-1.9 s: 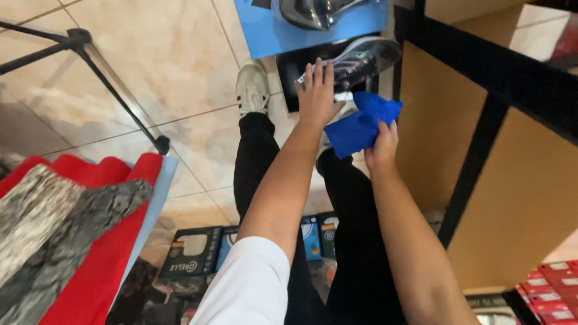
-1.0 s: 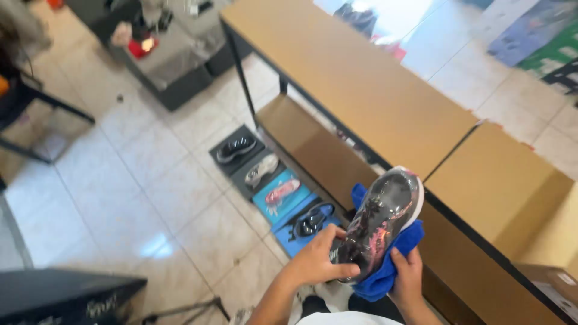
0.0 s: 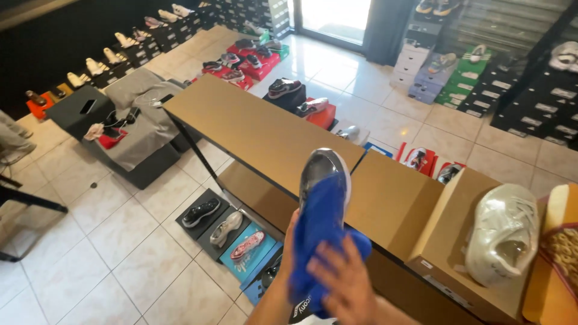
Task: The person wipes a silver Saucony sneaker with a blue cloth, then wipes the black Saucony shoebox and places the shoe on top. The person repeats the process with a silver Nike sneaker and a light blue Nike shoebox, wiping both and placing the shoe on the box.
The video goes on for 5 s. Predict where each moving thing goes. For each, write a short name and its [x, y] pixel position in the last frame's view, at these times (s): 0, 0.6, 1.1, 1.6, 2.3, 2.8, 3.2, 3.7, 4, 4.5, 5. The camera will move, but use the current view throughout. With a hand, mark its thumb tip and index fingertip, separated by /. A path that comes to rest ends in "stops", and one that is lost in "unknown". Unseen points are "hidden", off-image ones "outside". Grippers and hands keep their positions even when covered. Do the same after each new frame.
silver-black Saucony sneaker in plastic wrap: [323, 203] [305, 218] [288, 205] [264, 229] [268, 197] [258, 172] [273, 199] [287, 212] [308, 193] [278, 211] [266, 228]
blue cloth: [323, 239] [350, 196] [323, 199] [274, 191] [303, 192] [280, 215] [303, 173] [322, 223] [329, 225] [325, 189] [296, 190]
left hand: [295, 217]/[314, 210] [268, 214]/[289, 202] [270, 222]/[268, 188] [257, 217]/[264, 195] [239, 203]/[249, 185] [239, 196]/[246, 175] [260, 202]/[264, 184] [255, 213]/[266, 195] [253, 193]/[257, 174] [259, 221]/[276, 209] [251, 224]/[264, 222]
right hand: [323, 298]/[310, 266] [335, 229]/[349, 198] [315, 215]/[327, 180] [275, 217]/[272, 177] [295, 204]/[291, 199] [279, 237]/[291, 201] [281, 190]/[292, 163] [314, 178]/[308, 178] [329, 198]/[322, 191] [302, 213]/[306, 190] [289, 184]/[295, 161]

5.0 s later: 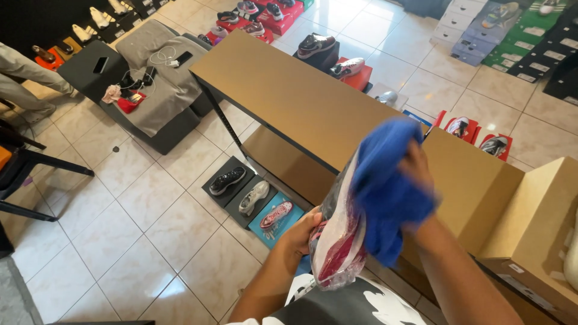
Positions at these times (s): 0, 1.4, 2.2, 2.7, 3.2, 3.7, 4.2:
silver-black Saucony sneaker in plastic wrap: [341, 221] [365, 214] [361, 176] [342, 157] [335, 186] [356, 176] [362, 207]
blue cloth: [390, 185] [419, 164] [406, 187] [354, 212] [375, 166] [387, 222] [406, 182]
left hand: [325, 218]/[336, 213] [344, 235]/[347, 199] [348, 185]/[342, 167] [338, 213]/[328, 188] [312, 204]/[317, 182] [348, 210]/[329, 165] [356, 218]/[353, 183]
right hand: [383, 179]/[387, 149] [418, 170]/[398, 161] [403, 189]/[388, 184] [336, 245]/[324, 202] [373, 191]/[360, 181] [387, 215]/[400, 198] [378, 217]/[386, 203]

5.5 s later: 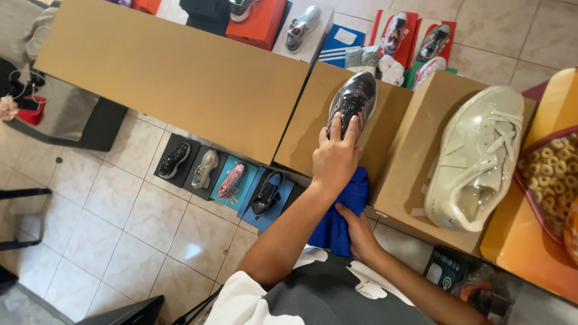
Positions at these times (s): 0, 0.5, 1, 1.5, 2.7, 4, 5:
silver-black Saucony sneaker in plastic wrap: [351, 110] [329, 107] [306, 131] [306, 131] [306, 131] hidden [256, 98]
blue cloth: [346, 212] [340, 200] [294, 231] [297, 203] [249, 239] [406, 155] [374, 125]
black Saucony shoebox: [267, 235] [267, 235] [267, 235] [267, 235] [217, 274] [371, 93] [328, 109]
left hand: [359, 151]/[355, 117] [337, 144]/[331, 112] [203, 224]/[204, 220] [279, 238]/[279, 238] [199, 298]/[200, 296] [253, 161]/[243, 132] [261, 137]/[250, 107]
right hand: [336, 202]/[343, 198] [333, 199]/[340, 192] [288, 248]/[299, 224] [296, 210]/[299, 199] [246, 252]/[256, 238] [379, 145]/[387, 131] [342, 120]/[375, 115]

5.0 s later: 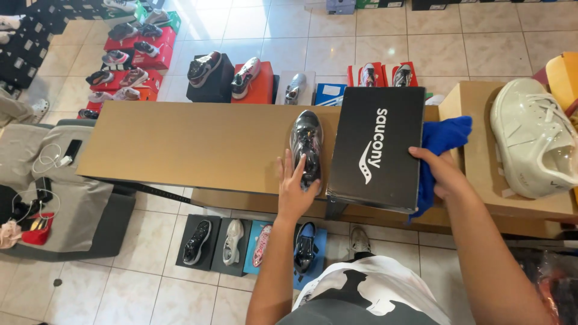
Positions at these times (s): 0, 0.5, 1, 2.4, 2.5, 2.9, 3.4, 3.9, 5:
blue cloth: [438, 149] [446, 125] [358, 143] [370, 132] [401, 122] [374, 143] [404, 151] [409, 158] [367, 210]
black Saucony shoebox: [377, 147] [375, 143] [373, 142] [373, 142] [373, 142] [373, 142] [373, 142] [373, 142] [392, 148]
left hand: [319, 185]/[306, 156] [377, 196]/[374, 175] [372, 195]/[362, 179] [372, 194]/[361, 172] [371, 195]/[361, 173] [342, 178]/[326, 157] [338, 176]/[337, 157] [338, 173]/[341, 153] [365, 188]/[363, 165]
right hand: [409, 149]/[429, 142] [415, 139]/[434, 115] [361, 166]/[353, 146] [360, 157]/[356, 134] [388, 136]/[395, 115] [363, 165]/[360, 141] [380, 157]/[410, 132] [395, 143]/[403, 145] [368, 203]/[369, 204]

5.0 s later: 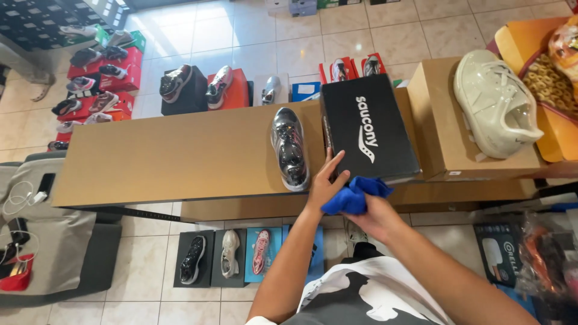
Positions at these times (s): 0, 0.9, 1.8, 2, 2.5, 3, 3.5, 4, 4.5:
blue cloth: [355, 194] [344, 140] [376, 76] [397, 68] [385, 99] [385, 101] [384, 98] [383, 117] [394, 144]
black Saucony shoebox: [368, 129] [372, 130] [366, 142] [366, 142] [366, 142] [366, 142] [366, 142] [366, 142] [355, 130]
left hand: [349, 173]/[344, 150] [333, 143]/[332, 137] [384, 60]/[366, 77] [402, 63]/[394, 60] [386, 124]/[376, 93] [358, 165]/[337, 148] [353, 166]/[335, 149] [343, 158]/[323, 140] [342, 158]/[321, 141]
right hand: [354, 186]/[355, 188] [375, 156]/[375, 128] [373, 148]/[378, 120] [373, 147]/[380, 116] [404, 132]/[413, 109] [356, 109]/[371, 87] [357, 105]/[380, 81] [364, 130]/[387, 103] [376, 136]/[391, 136]

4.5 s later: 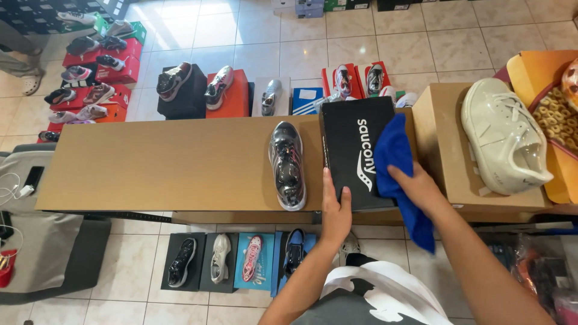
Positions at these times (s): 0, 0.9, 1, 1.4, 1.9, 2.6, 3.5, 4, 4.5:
blue cloth: [400, 176] [416, 185] [411, 189] [421, 192] [448, 218] [427, 205] [424, 188] [445, 121] [429, 130]
black Saucony shoebox: [361, 153] [366, 152] [367, 152] [362, 153] [361, 148] [367, 152] [374, 135] [388, 142] [383, 144]
left hand: [346, 188]/[326, 167] [366, 215]/[353, 176] [367, 213]/[336, 166] [362, 209]/[358, 188] [363, 208]/[371, 183] [339, 177]/[317, 166] [424, 189]/[429, 177] [452, 127]/[444, 102] [437, 152]/[452, 130]
right hand: [382, 167]/[397, 166] [420, 177]/[427, 169] [409, 179]/[420, 170] [436, 190]/[439, 180] [460, 230]/[467, 217] [426, 214]/[428, 195] [455, 232]/[448, 186] [468, 184]/[491, 142] [466, 178]/[484, 142]

